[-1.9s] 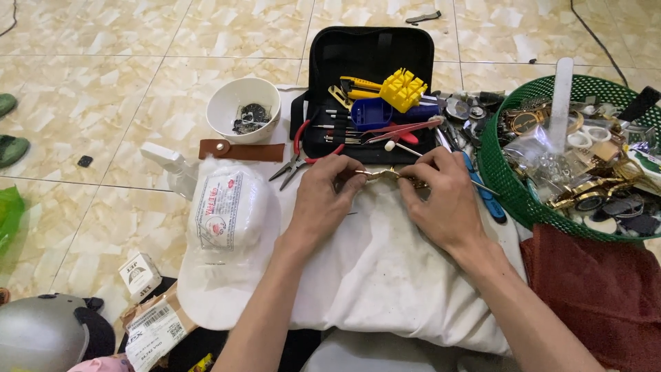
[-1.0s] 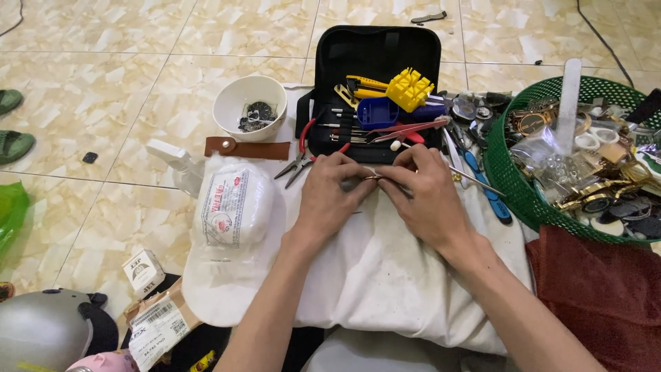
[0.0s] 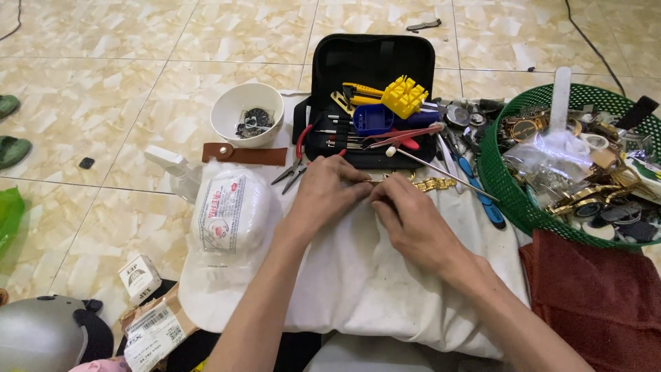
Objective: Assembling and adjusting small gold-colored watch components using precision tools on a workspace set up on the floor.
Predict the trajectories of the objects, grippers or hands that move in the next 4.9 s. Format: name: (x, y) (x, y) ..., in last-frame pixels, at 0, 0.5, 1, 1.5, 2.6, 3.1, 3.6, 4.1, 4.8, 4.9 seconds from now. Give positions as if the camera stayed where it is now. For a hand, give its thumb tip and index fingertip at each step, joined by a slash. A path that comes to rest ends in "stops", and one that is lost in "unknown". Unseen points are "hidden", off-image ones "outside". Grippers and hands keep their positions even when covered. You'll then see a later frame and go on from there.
left hand: (368, 189)/(369, 179) (368, 190)/(371, 180) (361, 161)/(359, 157) (366, 188)/(368, 178) (370, 189)/(372, 180) (368, 184)/(370, 178) (369, 184)/(367, 174) (369, 184)/(368, 176) (366, 187)/(373, 177) (365, 187)/(373, 178)
right hand: (377, 204)/(371, 200) (391, 189)/(389, 185) (387, 192)/(382, 189) (390, 190)/(385, 189) (381, 196)/(376, 196) (382, 185)/(378, 185) (421, 164)/(417, 159) (390, 187)/(386, 188) (375, 194)/(372, 193) (377, 191)/(372, 191)

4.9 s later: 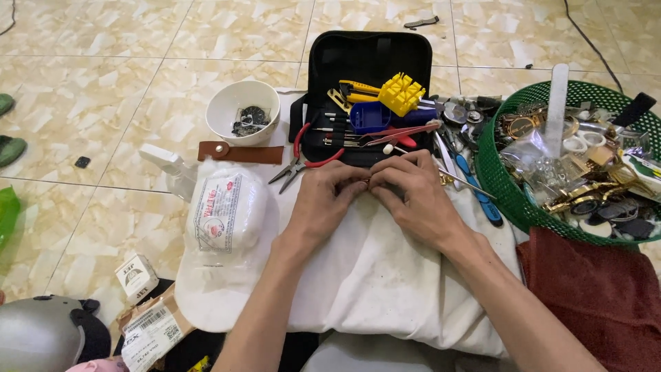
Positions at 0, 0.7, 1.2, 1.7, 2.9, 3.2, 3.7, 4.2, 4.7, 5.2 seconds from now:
gold watch band piece with clasp: (368, 181) (368, 179) (368, 178) (367, 178) (370, 177) (369, 177) (370, 177) (370, 177) (369, 178) (381, 179)
left hand: (362, 185)/(370, 176) (362, 185)/(364, 164) (363, 183)/(365, 165) (363, 188)/(367, 175) (366, 180)/(368, 176) (367, 183)/(370, 174) (370, 187)/(370, 171) (369, 186)/(368, 164) (368, 188)/(371, 162) (371, 188)/(374, 161)
right hand: (374, 190)/(369, 189) (377, 189)/(373, 188) (377, 188)/(371, 189) (376, 189)/(371, 189) (378, 183)/(370, 185) (378, 184)/(369, 184) (380, 182)/(373, 184) (379, 182)/(373, 183) (379, 182)/(374, 182) (398, 168)/(383, 167)

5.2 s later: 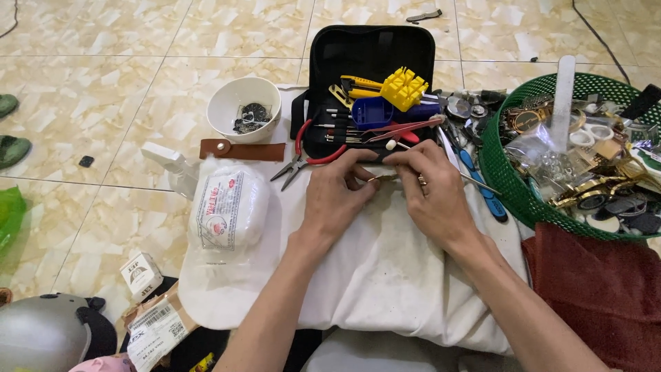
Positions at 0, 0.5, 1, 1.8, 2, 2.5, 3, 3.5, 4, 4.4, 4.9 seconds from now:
left hand: (374, 187)/(377, 160) (379, 186)/(376, 158) (375, 185)/(378, 156) (376, 186)/(377, 154) (376, 186)/(377, 154) (376, 187)/(375, 154) (377, 187)/(377, 154) (374, 187)/(381, 153) (370, 187)/(382, 150) (372, 189)/(373, 139) (375, 188)/(366, 139)
right hand: (402, 167)/(387, 166) (387, 172)/(380, 167) (381, 176)/(383, 166) (385, 178)/(378, 173) (385, 179)/(376, 173) (384, 180)/(376, 174) (384, 177)/(375, 173) stops

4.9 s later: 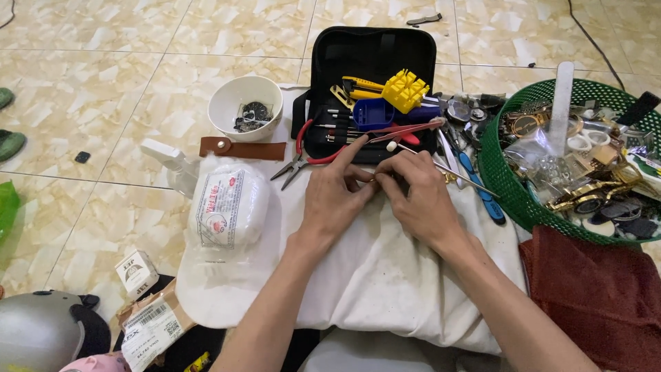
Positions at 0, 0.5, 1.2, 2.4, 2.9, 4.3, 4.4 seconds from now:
left hand: (375, 188)/(367, 138) (373, 185)/(365, 138) (374, 183)/(369, 143) (376, 192)/(379, 155) (377, 187)/(376, 151) stops
right hand: (380, 176)/(377, 175) (380, 174)/(376, 172) (389, 173)/(383, 170) (383, 177)/(380, 174) (383, 176)/(379, 175) (395, 181)/(381, 176) (395, 182)/(384, 173)

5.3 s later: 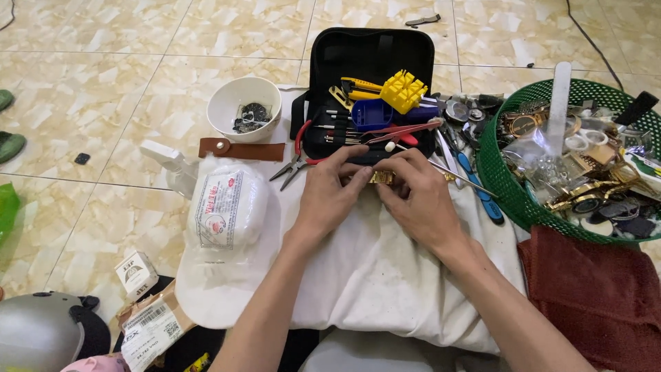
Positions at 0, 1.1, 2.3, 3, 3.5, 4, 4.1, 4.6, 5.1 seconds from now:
small white-tipped watch hammer: (440, 168) (440, 168) (435, 165) (430, 175) (430, 171) (431, 171) (425, 178) (432, 174) (433, 178)
left hand: (369, 171)/(367, 149) (368, 169)/(374, 158) (373, 187)/(371, 159) stops
right hand: (380, 185)/(375, 169) (376, 181)/(378, 170) (429, 168)/(431, 158) (424, 167)/(407, 163) (424, 167)/(409, 162) (426, 169)/(411, 161) (417, 175)/(402, 174) (431, 168)/(414, 160) (428, 172)/(412, 166)

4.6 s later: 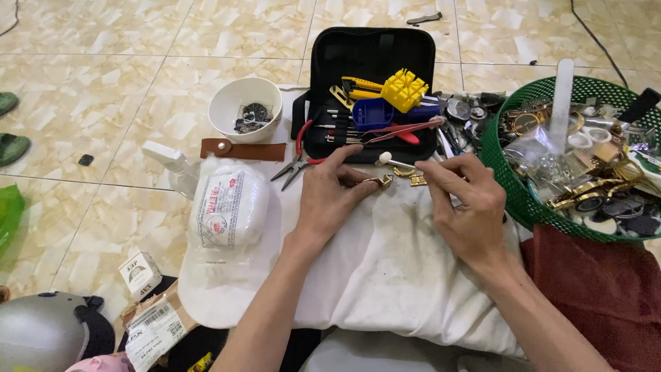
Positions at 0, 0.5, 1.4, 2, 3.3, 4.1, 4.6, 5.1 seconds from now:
right hand: (432, 168)/(416, 159) (430, 172)/(414, 165) (435, 169)/(414, 162) (428, 174)/(408, 167) (430, 176)/(410, 170) (430, 177)/(413, 179) (428, 173)/(406, 169) (423, 177)/(408, 174)

